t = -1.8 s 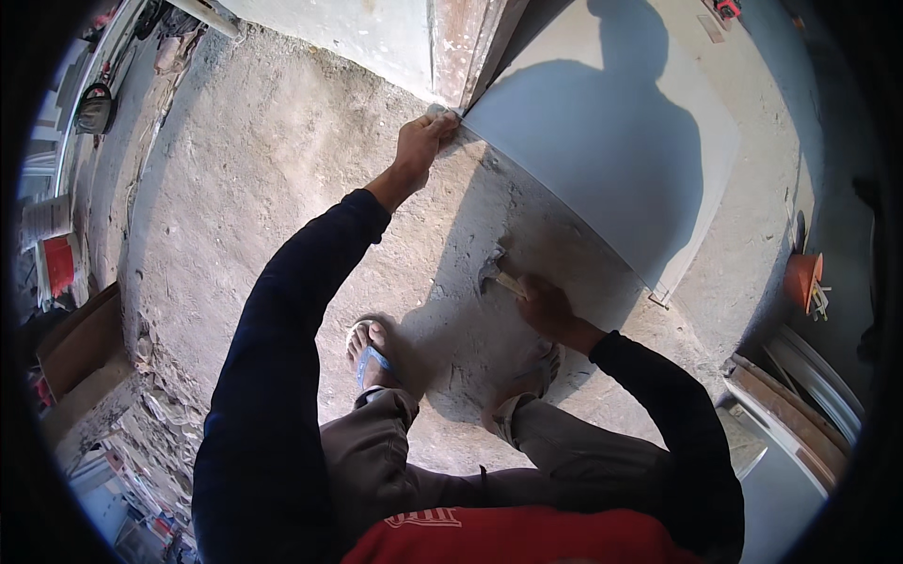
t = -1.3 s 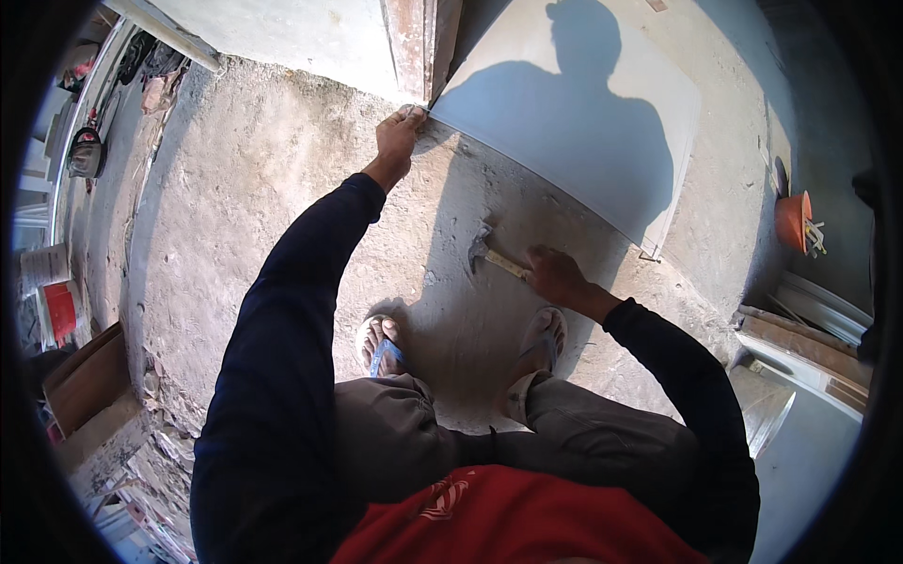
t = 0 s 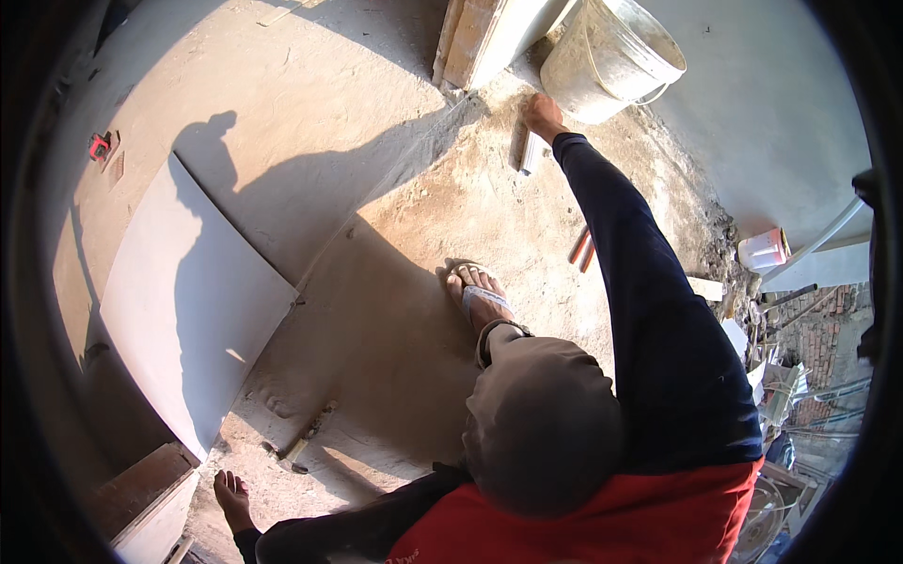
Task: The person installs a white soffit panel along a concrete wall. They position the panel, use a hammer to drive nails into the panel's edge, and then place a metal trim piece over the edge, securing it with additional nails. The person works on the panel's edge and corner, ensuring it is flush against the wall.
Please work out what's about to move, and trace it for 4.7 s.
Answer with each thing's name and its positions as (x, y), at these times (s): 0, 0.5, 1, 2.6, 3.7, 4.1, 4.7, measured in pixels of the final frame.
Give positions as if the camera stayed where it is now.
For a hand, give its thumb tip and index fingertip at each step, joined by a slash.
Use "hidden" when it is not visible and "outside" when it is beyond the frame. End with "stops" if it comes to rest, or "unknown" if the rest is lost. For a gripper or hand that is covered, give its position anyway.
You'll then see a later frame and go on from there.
thin white string line: hidden (460, 112) (455, 129) (429, 162) (272, 360) (259, 368) (229, 434)
left hand: (212, 470)/(218, 470) (246, 493)/(246, 494) (248, 486)/(246, 485) (283, 485)/(280, 484) (216, 450)/(223, 446) (213, 448)/(218, 444) (209, 456)/(215, 448)
right hand: (520, 106)/(529, 109) (502, 72)/(504, 73) (509, 77)/(507, 80) (509, 80)/(511, 82) unknown

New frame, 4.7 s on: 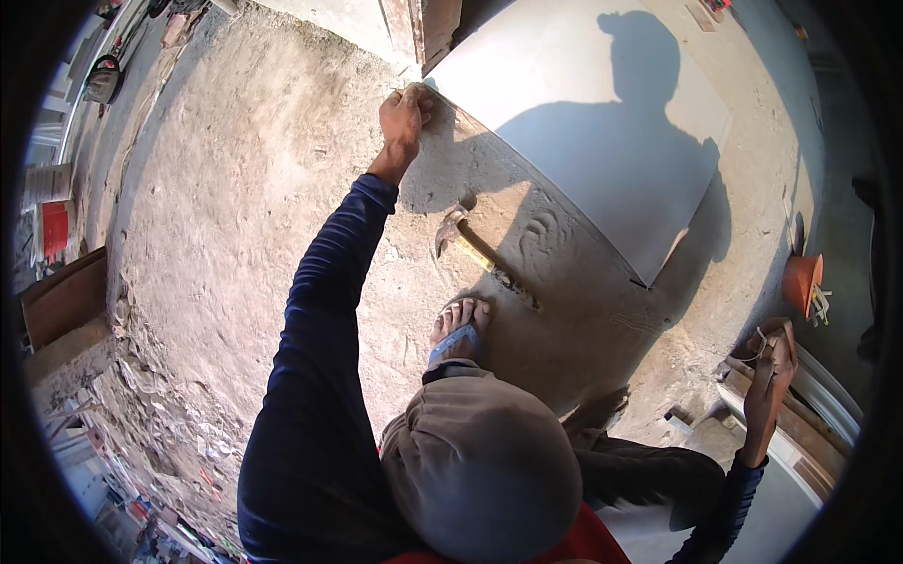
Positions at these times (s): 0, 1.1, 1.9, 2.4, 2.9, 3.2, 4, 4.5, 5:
thin white string line: (550, 197) (429, 120) (417, 91) (418, 93) (421, 80) (425, 85) (435, 90) stops
left hand: (416, 82)/(425, 92) (404, 97)/(410, 91) (398, 93)/(404, 95) (392, 76)/(397, 83) (397, 64)/(404, 70) (400, 70)/(402, 78) (399, 67)/(398, 78) (397, 70)/(393, 73) (401, 71)/(396, 71)
right hand: (768, 345)/(764, 345) (443, 117)/(450, 114) (423, 104)/(433, 103) (422, 109)/(433, 109) (436, 92)/(442, 103) (451, 101)/(459, 107) (468, 110)/(473, 116) (467, 98)/(470, 105) (466, 101)/(472, 111)

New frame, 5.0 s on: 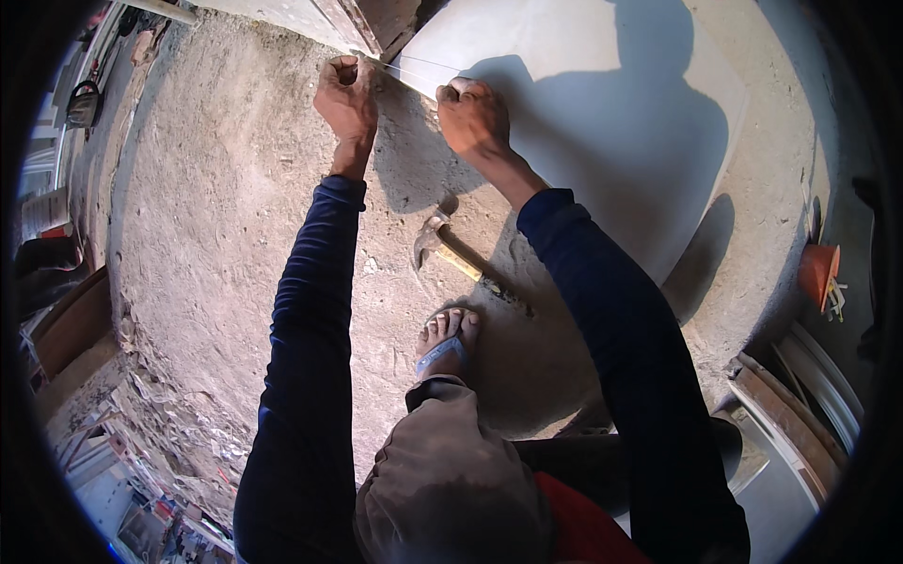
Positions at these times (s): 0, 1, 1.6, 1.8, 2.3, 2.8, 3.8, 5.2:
thin white string line: (404, 75) (404, 82) (404, 82) (404, 83) (421, 94) (553, 199) (654, 298) (691, 342)
left hand: (364, 61)/(360, 62) (364, 61)/(361, 59) (367, 62)/(360, 58) (368, 61)/(361, 58) (371, 67)/(372, 69) (426, 109)/(440, 111) (523, 248)/(522, 233) (556, 314)/(569, 307)
right hand: (439, 88)/(449, 98) (442, 107)/(443, 118) (443, 106)/(448, 120) (439, 105)/(449, 121) (470, 123)/(478, 140) (629, 284)/(624, 293) (719, 376)/(711, 376) (724, 380)/(721, 375)

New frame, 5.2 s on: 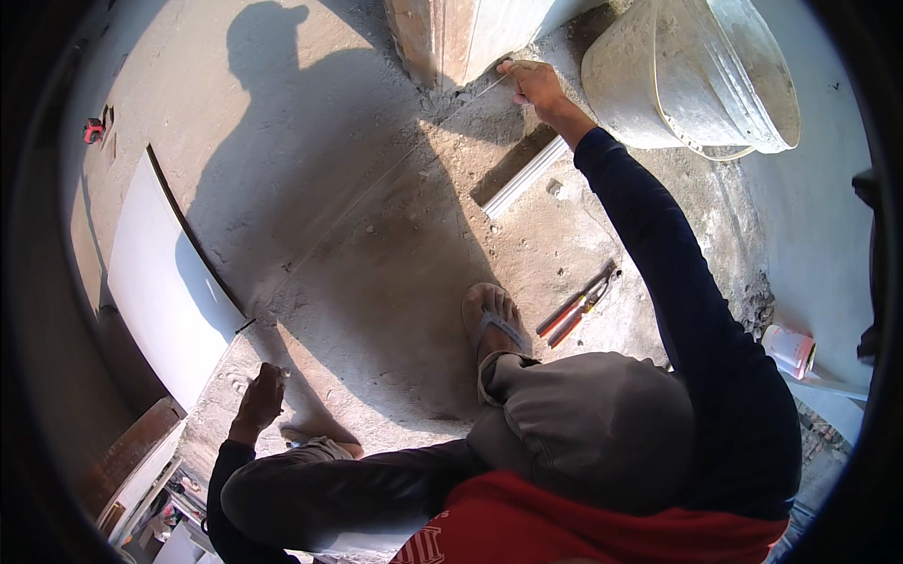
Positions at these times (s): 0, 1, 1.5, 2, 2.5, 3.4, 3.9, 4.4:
claw hammer with yellow handle: hidden (488, 202) (482, 195) (485, 195) (511, 229) (495, 269) (557, 222) (545, 124)
thin white string line: (402, 158) (417, 137) (413, 128) (422, 126) (410, 131) (402, 133) (395, 141) (410, 128)
left hand: (280, 388)/(278, 377) (512, 126)/(504, 117) (494, 66)/(508, 66) (499, 63)/(504, 62) (499, 61)/(500, 57) stops
right hand: (505, 64)/(498, 70) (518, 68)/(521, 70) (515, 66)/(519, 69) (513, 100)/(523, 87) (518, 225)/(524, 218) (508, 285)/(525, 288) (565, 271)/(557, 274) (509, 159)/(498, 153)

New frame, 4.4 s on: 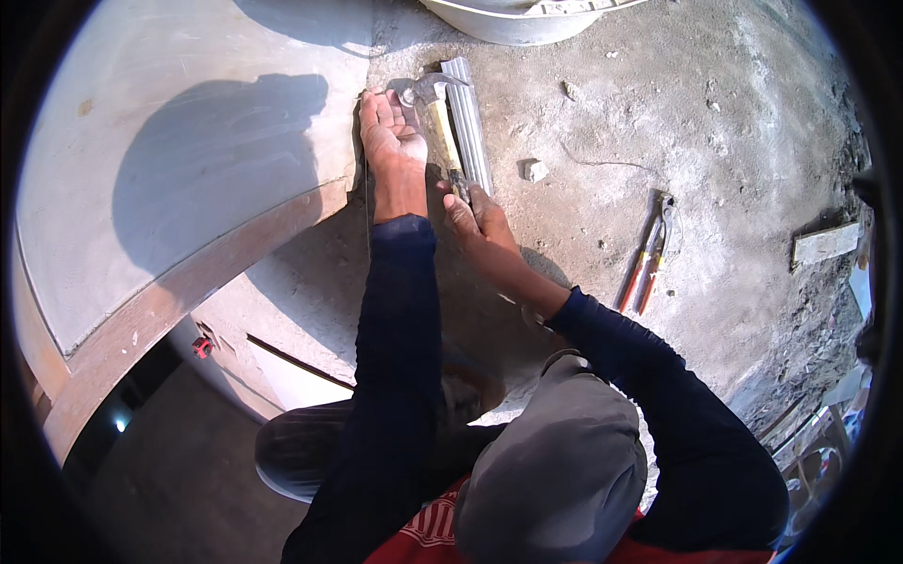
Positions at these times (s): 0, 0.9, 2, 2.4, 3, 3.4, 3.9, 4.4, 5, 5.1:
claw hammer with yellow handle: (444, 138) (439, 132) (456, 129) (436, 132) (452, 129) (419, 130) (418, 131) (419, 129) (431, 125) (421, 126)
thin white string line: (368, 226) (364, 206) hidden hidden hidden hidden hidden hidden (362, 205) (362, 205)
right hand: (449, 200)/(444, 189) (432, 187)/(427, 192) (438, 180)/(428, 198) (435, 178)/(428, 202) (431, 178)/(426, 201) (425, 176)/(423, 199) stops

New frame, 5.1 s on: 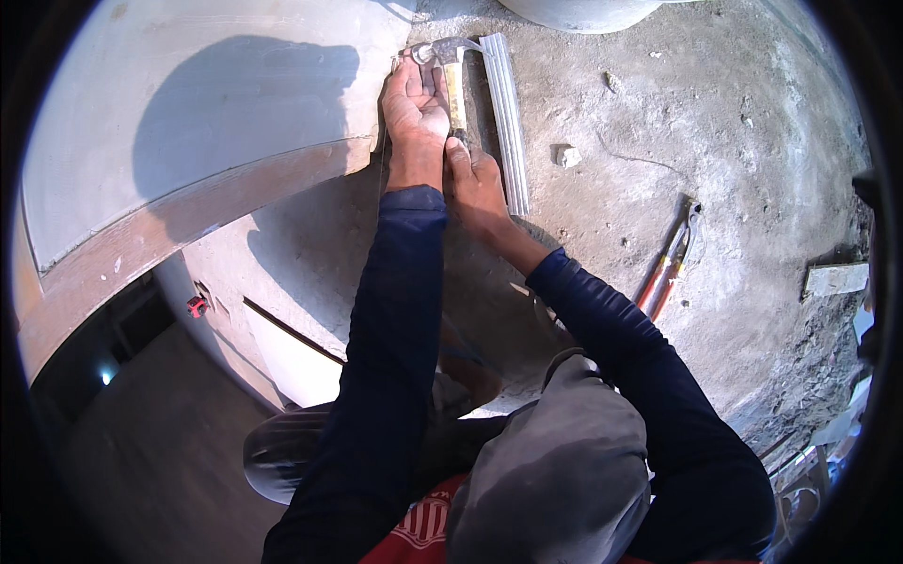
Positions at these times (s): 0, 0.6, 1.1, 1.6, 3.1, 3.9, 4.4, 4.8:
claw hammer with yellow handle: (456, 97) (462, 98) (454, 98) (455, 97) (460, 99) (625, 115) (622, 125) (622, 125)
short ribbed metal trim piece: (509, 123) (509, 123) (509, 123) (509, 123) (509, 123) (504, 115) (395, 150) (359, 150)
thin white string line: (381, 175) (382, 179) (381, 180) (381, 186) (387, 211) (393, 262) stops
left hand: (401, 59)/(401, 57) (401, 60)/(400, 58) (404, 62)/(397, 57) (408, 64)/(397, 58) (414, 65)/(405, 55) (527, 148)/(500, 139) (428, 200)/(407, 192) (429, 197)/(406, 187)
right hand: (453, 143)/(451, 170) (454, 144)/(451, 172) (454, 143)/(453, 171) (453, 144)/(456, 172) (460, 138)/(461, 167) (619, 161)/(641, 156) (407, 153)/(425, 133) (368, 148)/(394, 113)

